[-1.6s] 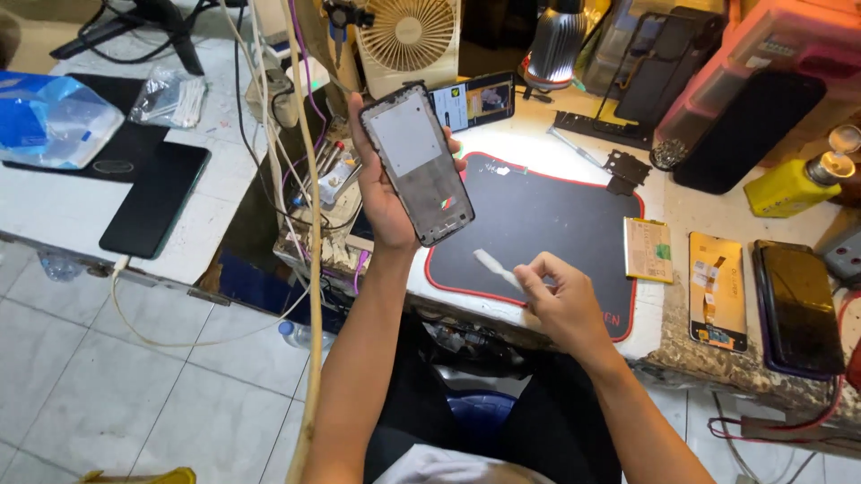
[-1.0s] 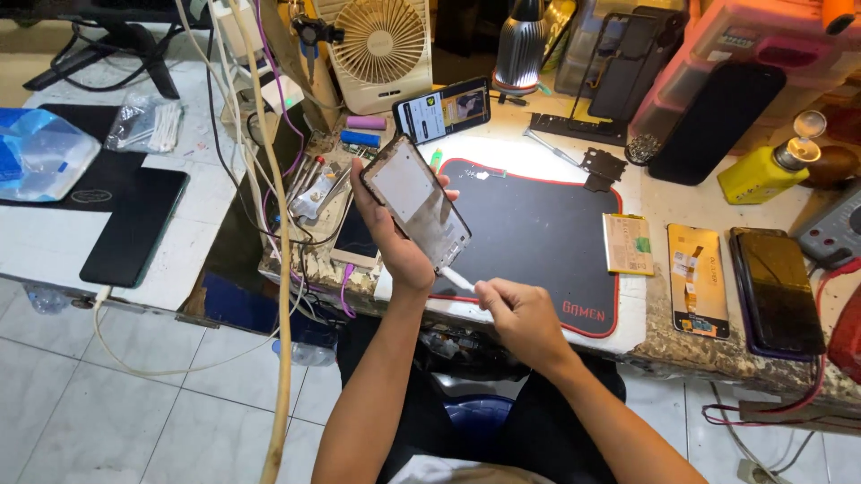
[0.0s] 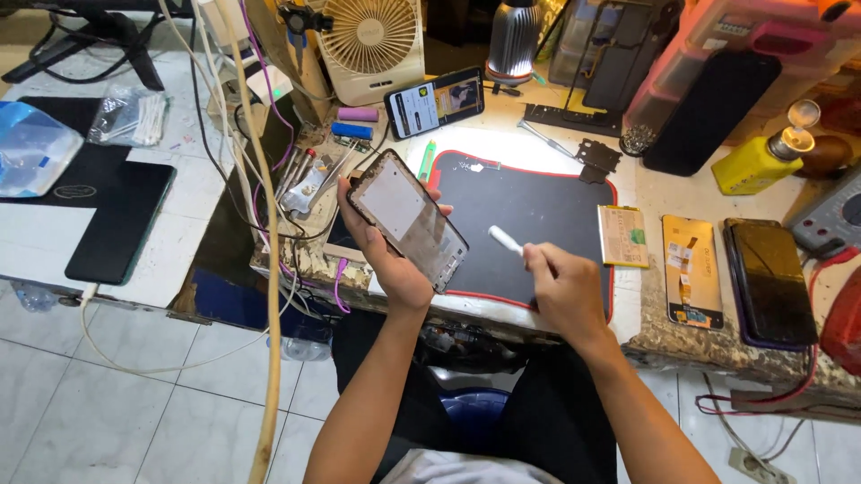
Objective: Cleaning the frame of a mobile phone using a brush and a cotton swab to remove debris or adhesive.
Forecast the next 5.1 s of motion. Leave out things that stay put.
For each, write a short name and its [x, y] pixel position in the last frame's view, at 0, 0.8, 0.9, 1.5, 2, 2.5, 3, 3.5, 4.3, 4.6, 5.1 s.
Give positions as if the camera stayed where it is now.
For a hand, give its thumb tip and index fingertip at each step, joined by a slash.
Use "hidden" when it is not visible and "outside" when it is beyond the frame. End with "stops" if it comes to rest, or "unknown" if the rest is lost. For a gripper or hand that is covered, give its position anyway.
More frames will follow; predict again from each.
silver phone frame with black rim: [408, 221] [435, 234] [430, 234] [419, 234] [448, 251] [437, 240] [442, 218] [447, 210] [443, 220] [436, 216] [447, 222]
white toothbrush: [527, 257] [495, 253] [498, 254] [507, 315] [509, 269] [510, 259] [516, 240] [520, 244] [524, 225] [521, 241] [525, 259]
left hand: [366, 229]/[344, 178] [413, 263]/[385, 217] [405, 263]/[375, 214] [402, 267]/[370, 231] [429, 293]/[400, 257] [420, 278]/[388, 236] [422, 247]/[393, 203] [428, 242]/[396, 197] [421, 243]/[392, 197] [408, 212]/[384, 166] [409, 190]/[408, 155]
right hand: [530, 250]/[530, 275] [478, 254]/[476, 265] [485, 256]/[481, 270] [490, 306]/[500, 347] [484, 278]/[477, 275] [483, 267]/[478, 274] [483, 251]/[490, 266] [487, 258]/[495, 272] [493, 241]/[496, 251] [496, 250]/[496, 256] [497, 244]/[514, 275]

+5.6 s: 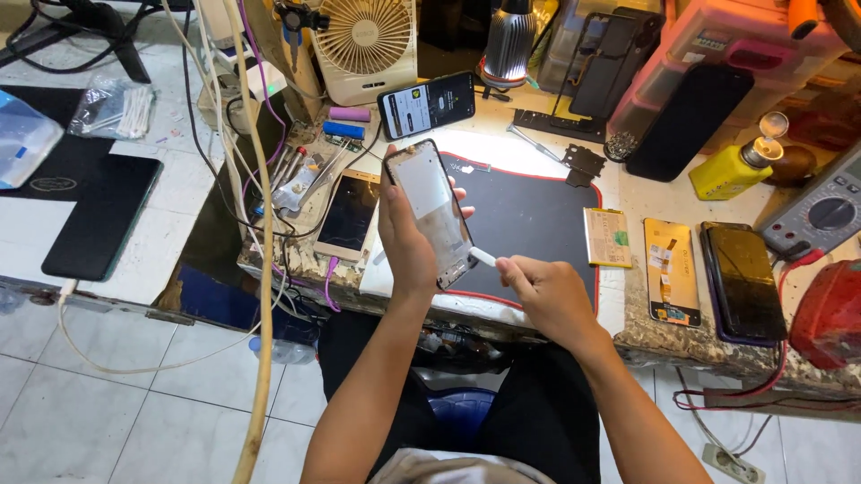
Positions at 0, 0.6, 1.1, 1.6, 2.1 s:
silver phone frame with black rim: [429, 212] [467, 246] [451, 248] [456, 255] [441, 244]
white toothbrush: [511, 272] [518, 250] [537, 255] [516, 251] [520, 282]
left hand: [389, 182]/[394, 145] [430, 210]/[426, 183] [417, 207]/[431, 184] [425, 206]/[451, 175] [401, 199]/[439, 179]
right hand: [503, 260]/[506, 289] [511, 238]/[517, 272] [524, 249]/[544, 281] [509, 244]/[536, 269] [521, 276]/[525, 294]

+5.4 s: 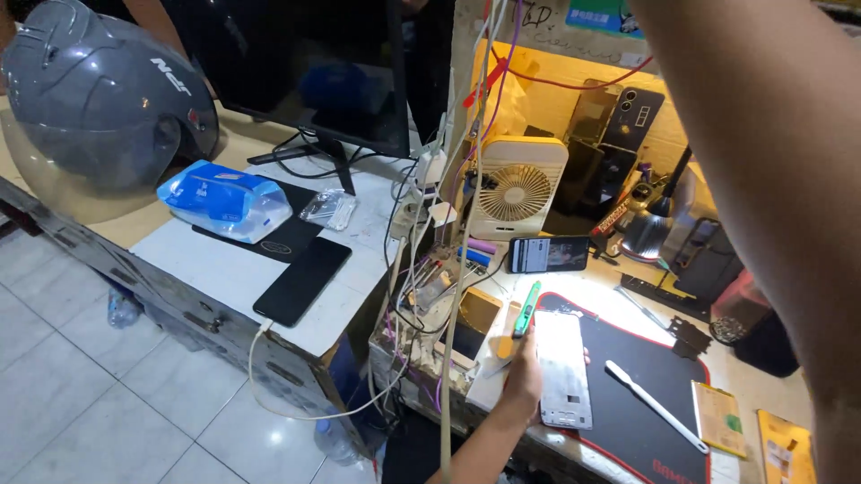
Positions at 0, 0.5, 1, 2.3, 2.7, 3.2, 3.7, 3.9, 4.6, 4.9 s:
silver phone frame with black rim: [562, 370] [564, 379] [549, 356] [582, 364] [575, 349] [590, 349] [593, 360] [595, 376] [570, 371] [582, 381]
white toothbrush: [655, 406] [655, 406] [655, 406] [630, 411] [630, 407] [626, 397] [624, 393] [628, 389] [624, 424] [614, 411]
left hand: [529, 326]/[571, 330] [525, 335]/[571, 334] [520, 318]/[558, 326] [541, 342]/[535, 307] [543, 334]/[536, 302] [571, 333]/[566, 301] [561, 337]/[558, 305] [566, 343]/[566, 311] [538, 336]/[544, 307] [558, 363]/[558, 328]

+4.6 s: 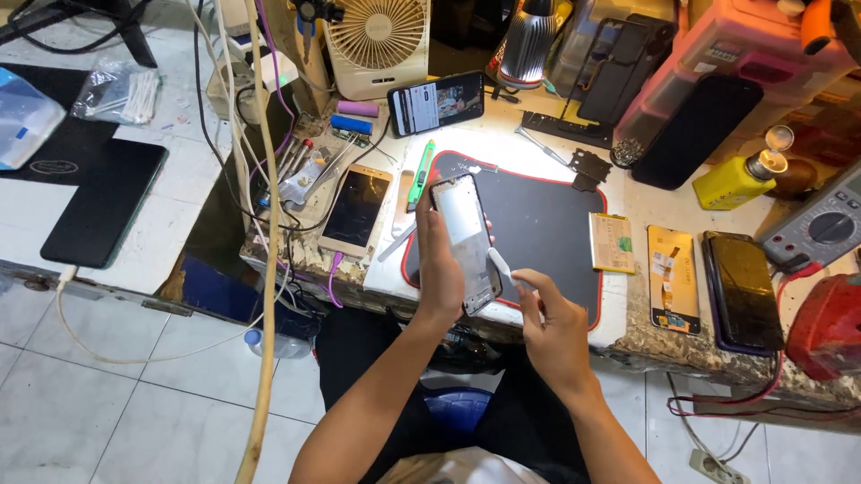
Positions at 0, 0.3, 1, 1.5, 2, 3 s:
silver phone frame with black rim: [467, 243] [478, 252] [479, 227] [486, 260] [499, 264] [502, 271]
white toothbrush: [521, 286] [511, 275] [519, 263] [574, 218] [539, 216] [541, 197]
left hand: [427, 211]/[438, 178] [448, 238]/[452, 199] [456, 225]/[458, 187] [443, 223]/[448, 196] [465, 217]/[471, 198] [473, 225]/[490, 213]
right hand: [524, 289]/[514, 278] [513, 277]/[506, 272] [518, 266]/[509, 261] [563, 229]/[563, 216] [515, 228]/[526, 217] [517, 208]/[524, 201]

